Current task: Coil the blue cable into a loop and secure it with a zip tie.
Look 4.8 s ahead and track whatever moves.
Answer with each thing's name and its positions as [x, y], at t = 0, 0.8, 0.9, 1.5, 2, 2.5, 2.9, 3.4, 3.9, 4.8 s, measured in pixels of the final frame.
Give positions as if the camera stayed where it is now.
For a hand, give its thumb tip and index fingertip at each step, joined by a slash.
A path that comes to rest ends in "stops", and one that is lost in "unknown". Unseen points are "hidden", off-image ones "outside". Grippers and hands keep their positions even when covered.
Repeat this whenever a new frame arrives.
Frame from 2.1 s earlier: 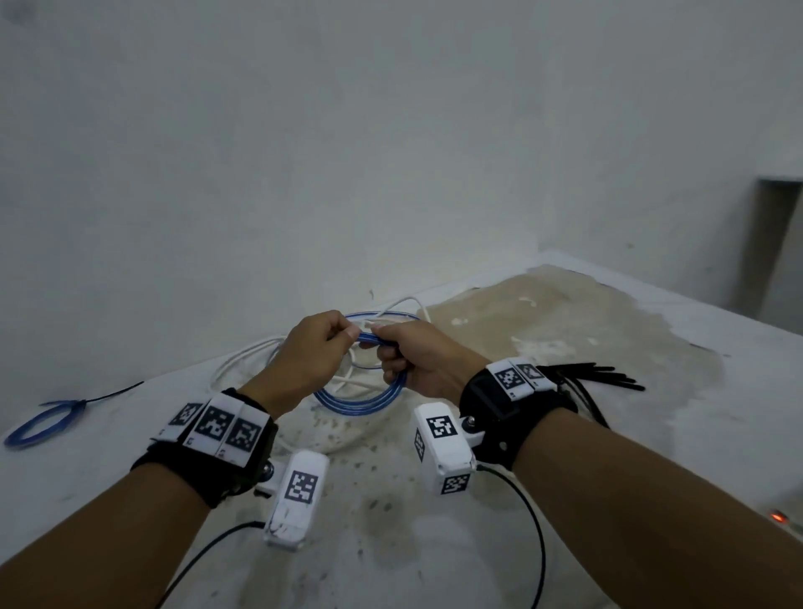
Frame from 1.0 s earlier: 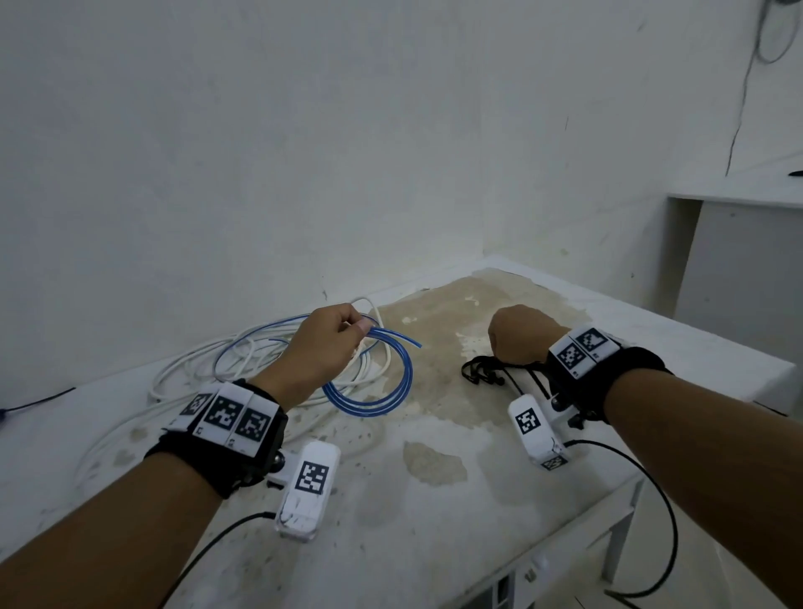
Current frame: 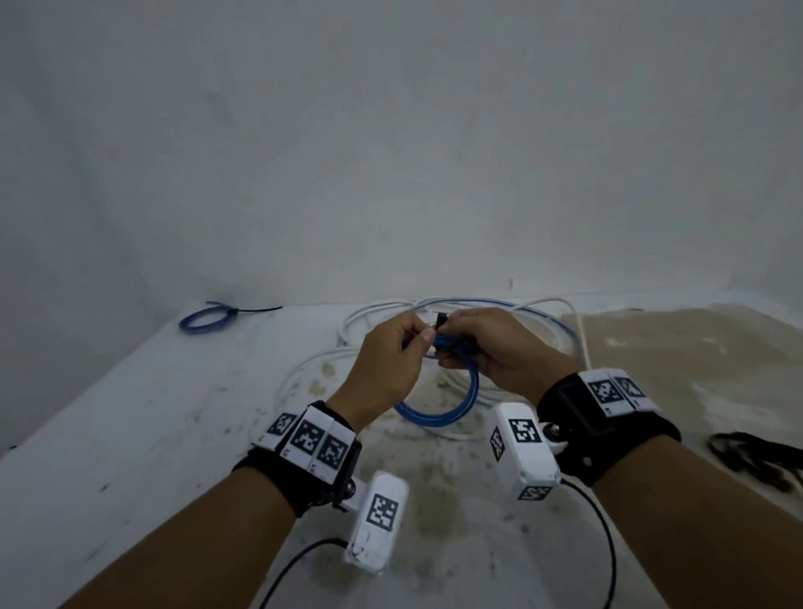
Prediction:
bright blue coiled cable: [437, 383] [423, 397] [426, 402] [412, 404] [421, 410] [420, 418] [419, 419] [416, 419] [417, 419] [401, 351]
black zip tie: [442, 326] [424, 351] [424, 355] [404, 366] [438, 343] [422, 372] [418, 373] [414, 378] [415, 377] [423, 303]
left hand: [431, 328]/[430, 346] [412, 347]/[429, 350] [415, 351]/[430, 356] [394, 361]/[401, 370] [409, 354]/[410, 374] [407, 365]/[406, 386] [406, 366]/[403, 388] [405, 372]/[399, 384] [405, 370]/[402, 385] [410, 291]/[418, 302]
right hand: [442, 329]/[439, 337] [424, 346]/[434, 338] [424, 348]/[437, 339] [417, 386]/[398, 363] [436, 339]/[431, 338] [437, 351]/[425, 333] [428, 359]/[420, 351] [425, 364]/[415, 356] [426, 362]/[418, 356] [420, 273]/[418, 284]

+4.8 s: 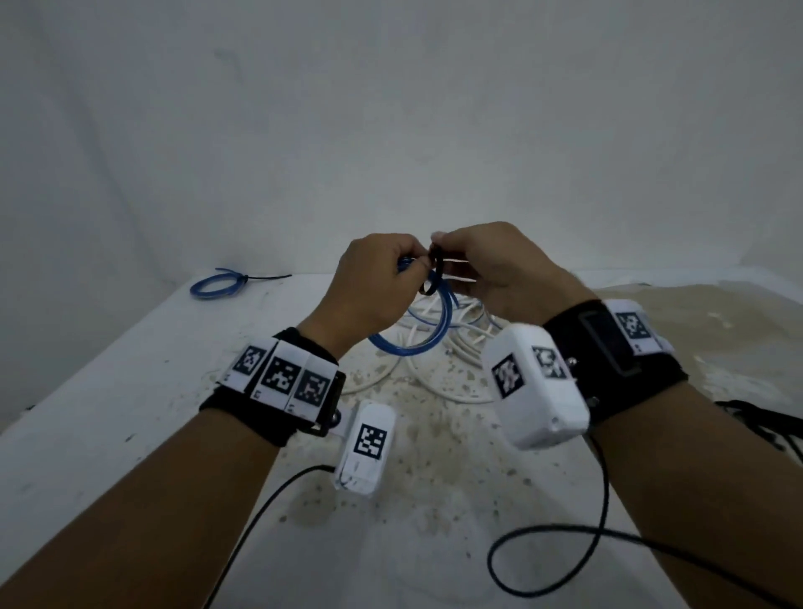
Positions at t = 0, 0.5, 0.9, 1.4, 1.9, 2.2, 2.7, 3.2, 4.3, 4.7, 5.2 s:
bright blue coiled cable: [412, 315] [419, 323] [433, 338] [437, 331] [433, 338] [428, 339] [428, 350] [436, 357] [398, 347] [360, 277] [258, 265]
black zip tie: [434, 269] [441, 247] [451, 250] [452, 261] [446, 249] [445, 250] [457, 268] [454, 270] [421, 293] [397, 216] [311, 225]
left hand: [422, 256]/[429, 267] [428, 259]/[436, 278] [427, 270]/[447, 283] [432, 266]/[442, 250] [429, 276]/[444, 282] [425, 279]/[440, 299] [430, 290]/[446, 301] [437, 300]/[444, 316] [416, 291]/[417, 276] [352, 224]/[350, 245] [232, 218]/[247, 230]
right hand: [432, 239]/[430, 249] [437, 226]/[442, 249] [450, 221]/[451, 253] [449, 245]/[448, 265] [436, 249]/[443, 267] [436, 254]/[445, 267] [443, 269]/[457, 284] [441, 269]/[455, 282] [415, 263]/[405, 303] [378, 210]/[371, 240] [292, 222]/[273, 242]

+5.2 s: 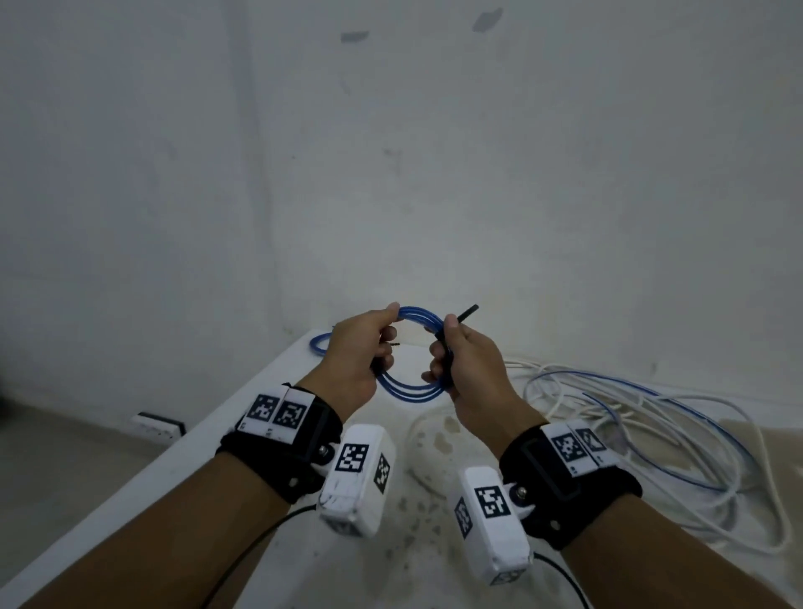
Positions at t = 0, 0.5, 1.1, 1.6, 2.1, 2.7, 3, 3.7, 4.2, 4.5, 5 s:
bright blue coiled cable: [412, 354] [364, 343] [332, 340] stops
black zip tie: [460, 318] [410, 332] [374, 329] [376, 335] [379, 341] stops
pale blue cable: [652, 421] [652, 421] [652, 421] [652, 421] [652, 421] [582, 406] [574, 404] [557, 348] [567, 373] [571, 375] [533, 338]
left hand: [395, 305]/[404, 316] [335, 320]/[348, 327] [310, 349]/[313, 356] [309, 354]/[304, 362] [385, 371]/[388, 373] [556, 411]/[552, 423] [545, 393]/[554, 393] [553, 359]/[567, 357] [553, 321]/[563, 329] [537, 315]/[554, 325] [504, 252]/[522, 266]
right hand: [449, 316]/[427, 332] [391, 334]/[376, 343] [347, 331]/[343, 336] [350, 340]/[365, 336] [503, 365]/[505, 371] [627, 452]/[656, 438] [646, 434]/[650, 436] [689, 309]/[674, 321] [781, 450]/outside outside [761, 453]/[781, 479]

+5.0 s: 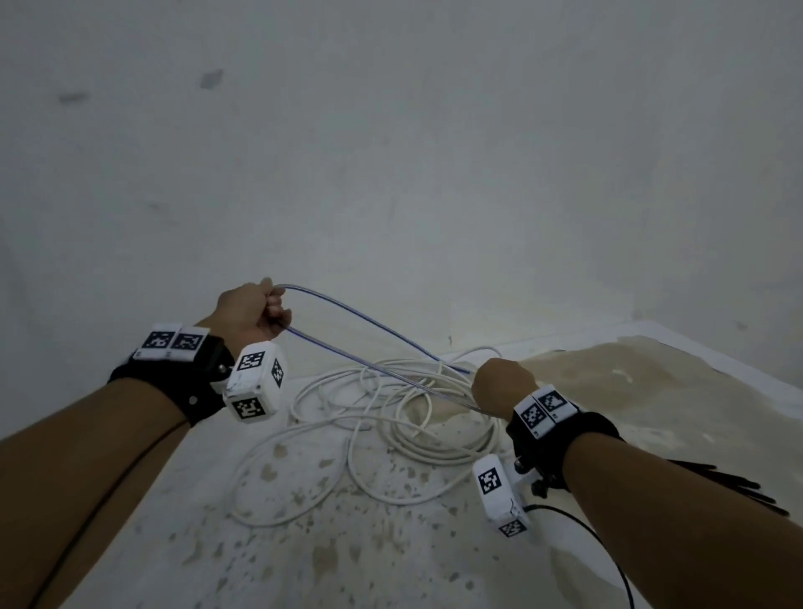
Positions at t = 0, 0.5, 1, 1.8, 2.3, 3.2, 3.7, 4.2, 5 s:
pale blue cable: [370, 343] [353, 399] [364, 354] [342, 372] [318, 369] [328, 353] [308, 363] [310, 372] [351, 286]
left hand: [267, 282]/[280, 291] [280, 324]/[290, 333] [311, 284]/[281, 283] [306, 355]/[317, 358] [302, 339]/[316, 346] [310, 310]/[315, 329] [310, 325]/[303, 348] [313, 332]/[305, 352] [367, 327]/[418, 372]
right hand: [486, 382]/[492, 397] [493, 389]/[501, 407] [444, 293]/[441, 317] [362, 341]/[356, 366] [319, 332]/[310, 350] [322, 319]/[310, 334] [319, 321]/[325, 340] [308, 342]/[317, 359] [359, 255]/[350, 274]

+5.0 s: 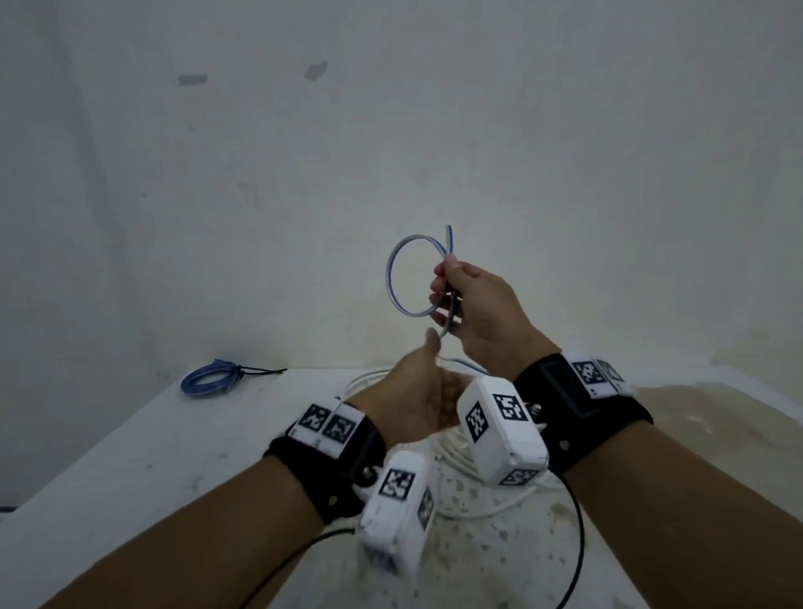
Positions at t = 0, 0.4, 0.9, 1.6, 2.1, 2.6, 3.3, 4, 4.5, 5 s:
pale blue cable: [424, 286] [545, 263] [515, 300] [486, 310] [442, 328] [434, 332] [414, 335] [410, 345] [414, 344] [420, 355]
left hand: [437, 330]/[484, 385] [476, 305]/[486, 299] [442, 320]/[451, 322] [429, 317]/[435, 338] [415, 291]/[423, 299] [418, 297]/[423, 306] [397, 293]/[419, 297] [413, 289]/[414, 313] [409, 276]/[416, 298] [420, 284]/[425, 307]
right hand: [444, 257]/[434, 274] [582, 235]/[564, 248] [564, 276]/[550, 282] [497, 304]/[489, 317] [476, 302]/[471, 315] [469, 301]/[460, 316] [443, 308]/[435, 323] [424, 308]/[407, 334] [434, 294]/[429, 319] [430, 307]/[413, 333]

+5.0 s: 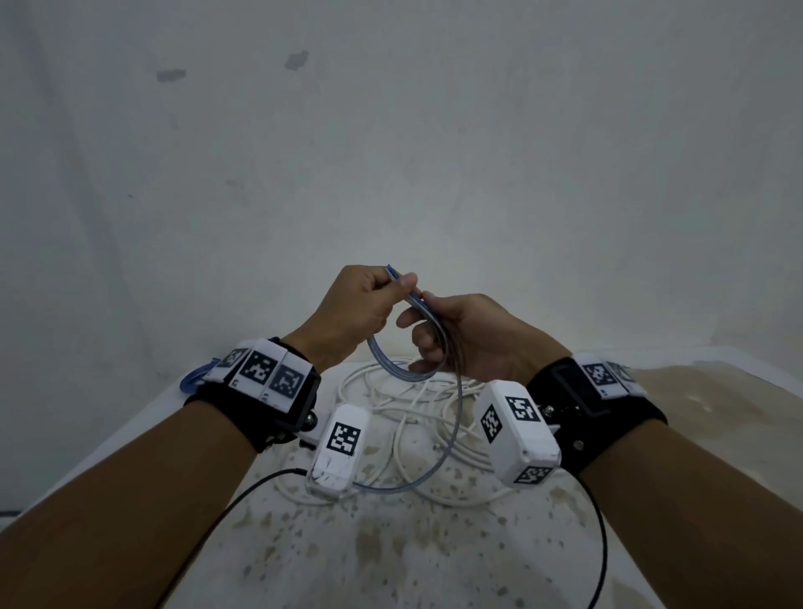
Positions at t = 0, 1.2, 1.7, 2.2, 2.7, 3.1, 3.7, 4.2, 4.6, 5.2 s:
pale blue cable: [412, 345] [431, 321] [419, 323] [408, 336] [407, 342] [402, 350] [399, 333] [400, 337] [400, 378] [428, 387]
left hand: [409, 274]/[415, 297] [387, 321]/[403, 324] [392, 291]/[397, 274] [379, 302]/[395, 292] [378, 307]/[405, 284] [395, 302]/[395, 314] [374, 285]/[381, 296] [374, 293]/[379, 306] [408, 324]/[404, 338] [438, 334]/[432, 350]
right hand: [421, 296]/[403, 324] [467, 295]/[458, 312] [443, 299]/[435, 320] [432, 307]/[413, 320] [431, 312]/[417, 325] [419, 314]/[399, 328] [437, 307]/[417, 305] [432, 294]/[416, 320] [417, 324]/[410, 351] [453, 342]/[451, 354]

